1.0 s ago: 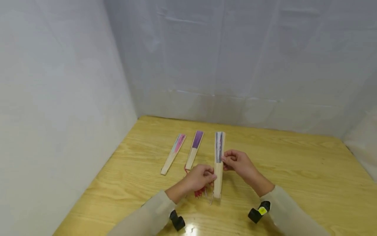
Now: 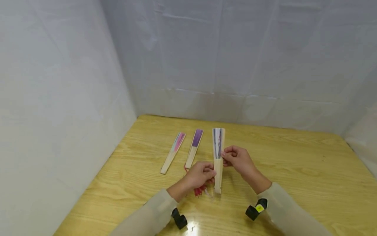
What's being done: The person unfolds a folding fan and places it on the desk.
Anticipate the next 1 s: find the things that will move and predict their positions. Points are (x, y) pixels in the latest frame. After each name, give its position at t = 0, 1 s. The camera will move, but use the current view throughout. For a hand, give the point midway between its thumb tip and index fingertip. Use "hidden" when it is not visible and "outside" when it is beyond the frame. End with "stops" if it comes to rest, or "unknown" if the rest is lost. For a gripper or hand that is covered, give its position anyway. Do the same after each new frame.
white floral folding fan: (219, 159) (217, 148)

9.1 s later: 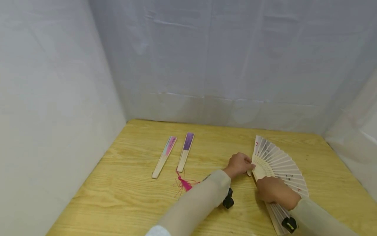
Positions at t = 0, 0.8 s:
left hand: (246, 163) (238, 154)
right hand: (254, 190) (244, 182)

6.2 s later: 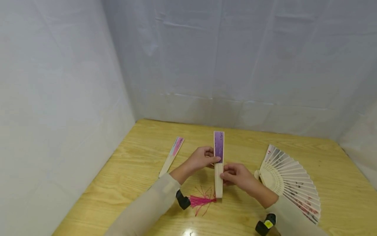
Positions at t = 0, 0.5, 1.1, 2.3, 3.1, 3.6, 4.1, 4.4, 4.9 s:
purple folding fan with pink tassel: (219, 164) (220, 163) (220, 154) (223, 146) (224, 145) (225, 145) (225, 143) (226, 142) (230, 144)
left hand: (214, 156) (213, 157) (210, 154) (210, 156) (207, 154) (206, 155) (204, 153) (203, 152) (203, 150)
right hand: (214, 171) (216, 171) (219, 166) (223, 156) (222, 161) (223, 164) (225, 167) (225, 169) (223, 171)

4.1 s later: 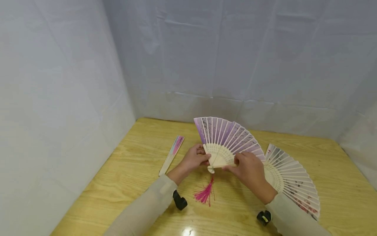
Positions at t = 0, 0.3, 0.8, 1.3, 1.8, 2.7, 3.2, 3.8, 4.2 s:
purple folding fan with pink tassel: (225, 142) (226, 141) (230, 143) (234, 147) (235, 156) (229, 167) (227, 168) (227, 171) (227, 172)
left hand: (204, 152) (203, 151) (203, 148) (202, 148) (203, 148) (201, 153) (199, 154) (198, 152) (197, 146)
right hand: (224, 166) (224, 168) (223, 170) (216, 173) (209, 177) (201, 178) (200, 176) (199, 175) (194, 171)

